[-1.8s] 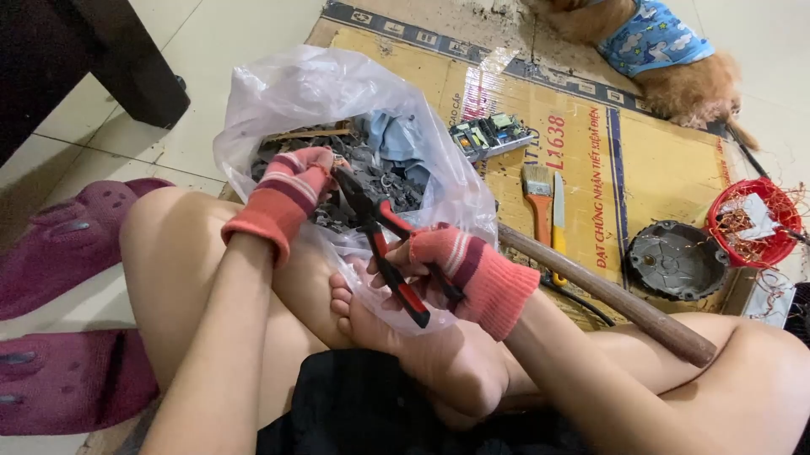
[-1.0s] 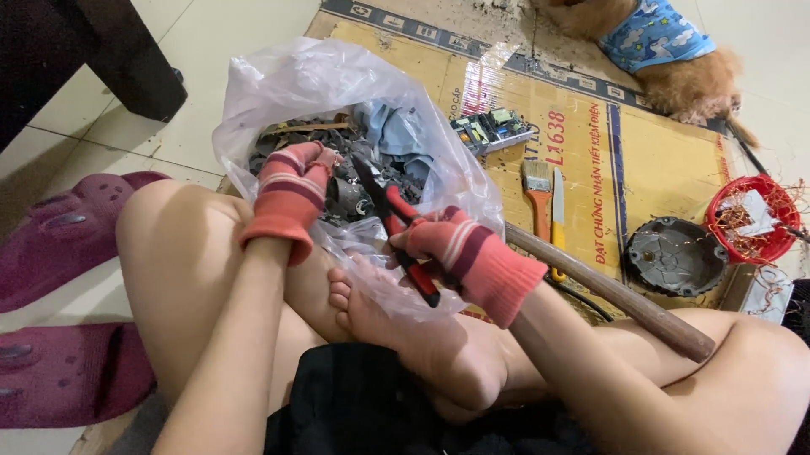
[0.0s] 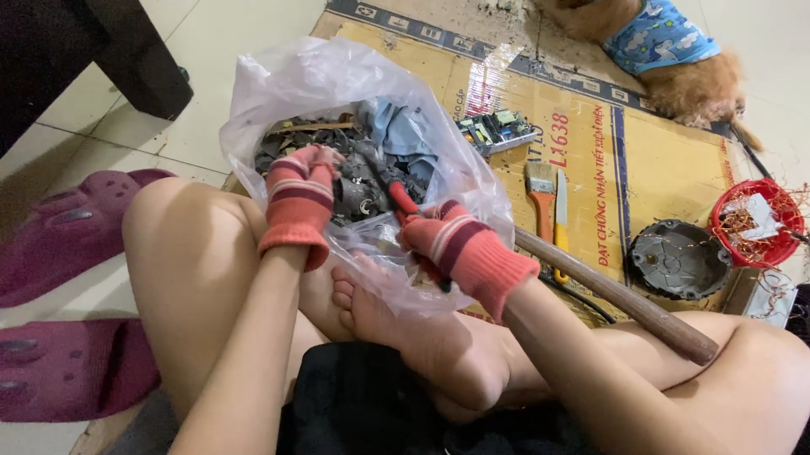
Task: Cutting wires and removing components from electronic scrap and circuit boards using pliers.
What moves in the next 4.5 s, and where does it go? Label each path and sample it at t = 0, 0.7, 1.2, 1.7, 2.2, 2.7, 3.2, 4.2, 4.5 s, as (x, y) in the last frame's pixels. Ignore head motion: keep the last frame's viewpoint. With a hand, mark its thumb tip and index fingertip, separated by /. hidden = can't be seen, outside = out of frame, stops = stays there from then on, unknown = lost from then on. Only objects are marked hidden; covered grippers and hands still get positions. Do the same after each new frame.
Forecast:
red and black pliers: (402, 206) (398, 244) (370, 246) stops
small copper-wound transformer coil: (337, 155) (367, 181) (356, 161) (375, 152) (384, 174) (382, 175) (394, 183) (385, 163) (378, 158)
left hand: (328, 150)/(341, 163) (378, 192)/(360, 177) (376, 173)/(357, 166) (340, 140)/(368, 166) (378, 166)/(384, 171) (381, 170)/(388, 176) (385, 174)/(393, 181) (391, 165)/(389, 170) (378, 149)/(385, 155)
right hand: (414, 229)/(412, 238) (396, 201)/(394, 206) (377, 179)/(371, 164) (376, 153)/(380, 135) (379, 185)/(388, 178) (374, 183)/(388, 185) (387, 191)/(397, 192) (387, 165)/(391, 173) (377, 152)/(378, 158)

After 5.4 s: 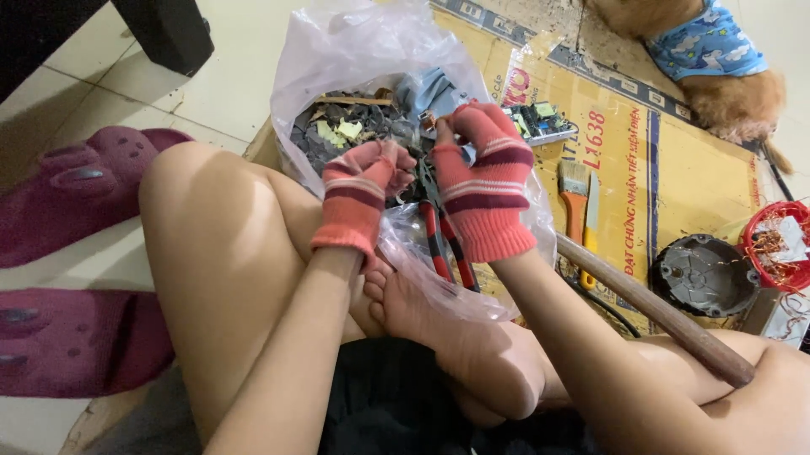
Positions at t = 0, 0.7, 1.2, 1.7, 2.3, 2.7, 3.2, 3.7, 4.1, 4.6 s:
small copper-wound transformer coil: (428, 123) (420, 155) (426, 162) (429, 170) (441, 179) (432, 187) (421, 178) (433, 178) (433, 188) (435, 169)
left hand: (392, 142)/(404, 155) (415, 155)/(404, 152) (427, 170)/(424, 182) (425, 177)/(422, 191) (433, 173)/(443, 197) (432, 197)/(433, 215) (417, 164)/(420, 177) (430, 181)/(428, 199) (436, 193)/(426, 198) (439, 164)/(438, 182)
right hand: (441, 126)/(442, 136) (418, 164)/(427, 172) (442, 172)/(442, 172) (441, 164)/(438, 169) (439, 169)/(438, 174) (429, 183)/(432, 179) (435, 184)/(430, 177) (462, 178)/(459, 179) (442, 192)/(441, 193) (446, 155)/(435, 167)

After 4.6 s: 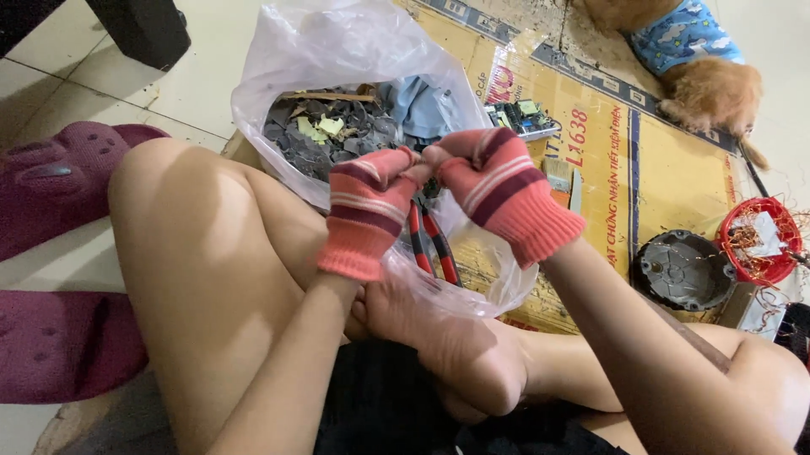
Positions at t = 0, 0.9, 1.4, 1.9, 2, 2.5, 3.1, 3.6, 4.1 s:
small copper-wound transformer coil: (423, 167) (397, 135) (414, 162) (439, 190) (431, 184) (426, 179) (434, 197) (428, 186) (415, 179)
left hand: (427, 162)/(425, 180) (386, 129)/(402, 139) (419, 165)/(420, 171) (438, 198)/(438, 199) (427, 189)/(428, 192) (420, 183)/(430, 193) (415, 197)/(407, 196) (423, 185)/(416, 195) (425, 183)/(411, 210)
right hand: (433, 153)/(423, 165) (438, 160)/(422, 172) (441, 130)/(436, 152) (504, 78)/(498, 114) (486, 101)/(476, 138) (535, 112)/(526, 117) (460, 138)/(459, 126) (448, 144)/(455, 144) (429, 176)/(429, 203)

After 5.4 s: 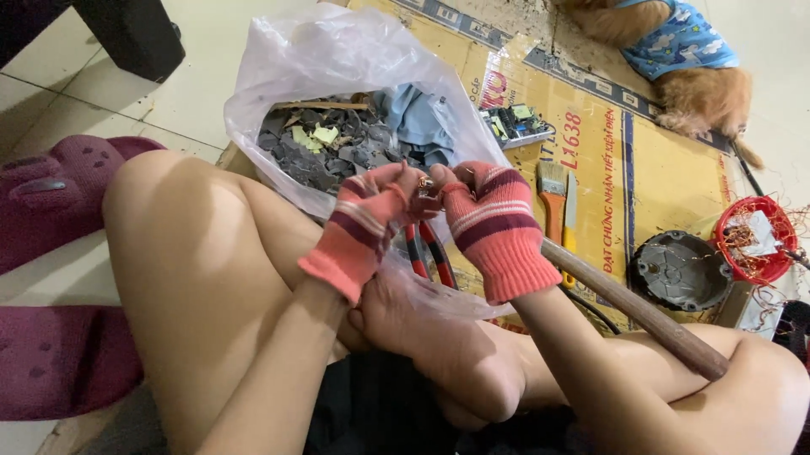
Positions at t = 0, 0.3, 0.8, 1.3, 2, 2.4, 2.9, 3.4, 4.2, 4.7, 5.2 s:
small copper-wound transformer coil: (427, 195) (434, 200) (418, 176) (436, 177) (428, 187) (435, 185) (416, 182) (430, 190) (419, 172) (442, 190) (425, 179)
left hand: (417, 168)/(428, 172) (431, 197)/(438, 185) (416, 182)/(412, 166) (441, 187)/(444, 164) (423, 185)/(437, 171) (440, 193)/(444, 187) (413, 172)/(412, 167) (424, 180)/(436, 188) (417, 173)/(419, 155) (434, 203)/(440, 193) (407, 185)/(413, 165)
right hand: (446, 170)/(445, 202) (448, 183)/(454, 213) (441, 176)/(438, 202) (479, 147)/(481, 181) (440, 193)/(426, 182) (455, 170)/(449, 201) (427, 193)/(436, 218) (456, 189)/(455, 214) (457, 196)/(466, 202) (464, 95)/(435, 93) (438, 167)/(447, 221)

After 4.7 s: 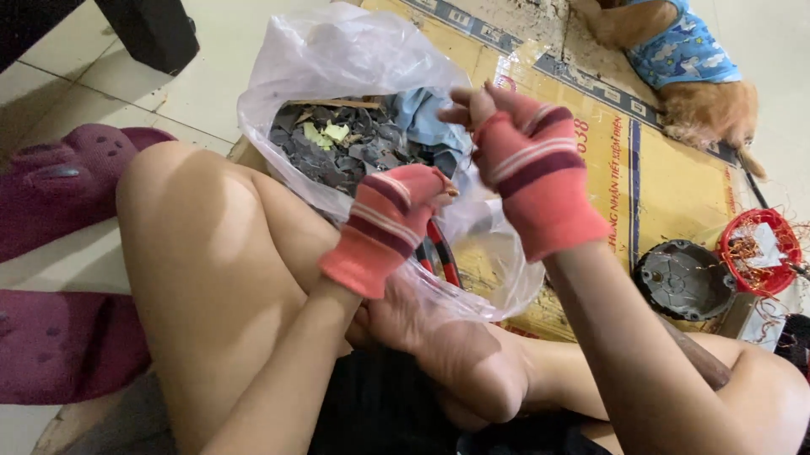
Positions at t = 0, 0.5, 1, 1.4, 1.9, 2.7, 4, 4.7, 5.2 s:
small copper-wound transformer coil: (451, 191) (434, 179) (423, 168) (421, 172) (430, 180) (438, 188) (436, 189) (439, 202) (444, 195)
left hand: (442, 203)/(449, 194) (416, 184)/(423, 165) (420, 177)/(421, 160) (430, 177)/(424, 175) (443, 190)/(443, 178) (436, 200)/(442, 193) (428, 186)/(424, 178) (442, 206)/(448, 197) (446, 209)/(447, 190)
right hand: (480, 97)/(451, 94) (450, 168)/(456, 222) (455, 139)/(440, 143) (463, 162)/(465, 173) (439, 169)/(448, 169) (456, 154)/(449, 162) (468, 177)/(467, 170) (409, 166)/(446, 192) (469, 185)/(481, 196)

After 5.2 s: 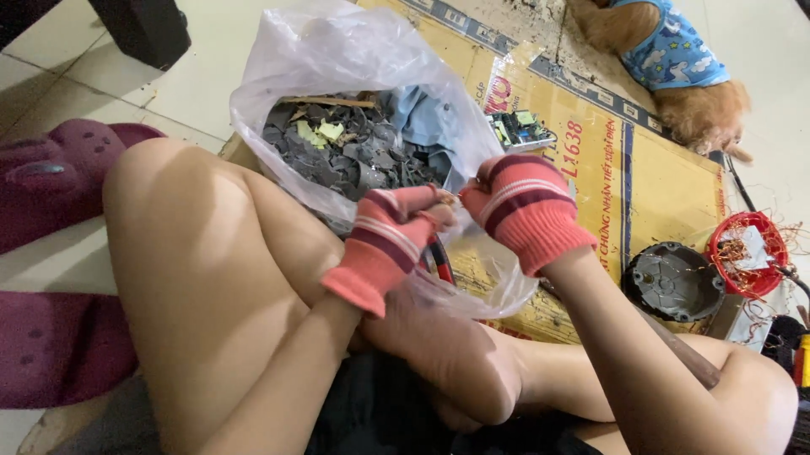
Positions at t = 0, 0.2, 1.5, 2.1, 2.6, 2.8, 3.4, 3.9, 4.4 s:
small copper-wound transformer coil: (447, 200) (430, 184) (420, 168) (438, 146) (413, 159) (406, 163) (421, 178) (432, 189) (441, 207)
left hand: (449, 214)/(449, 194) (429, 190)/(431, 180) (421, 174)/(429, 175) (421, 159)/(435, 148) (412, 156)/(424, 176) (406, 163)/(415, 186) (462, 228)/(462, 248) (444, 213)/(442, 217) (443, 185)/(453, 204)
right hand: (471, 189)/(483, 201) (465, 194)/(461, 217) (470, 162)/(481, 198) (491, 159)/(510, 182) (445, 184)/(446, 188) (462, 166)/(468, 172) (437, 153)/(431, 189) (440, 210)/(444, 221) (460, 205)/(466, 210)

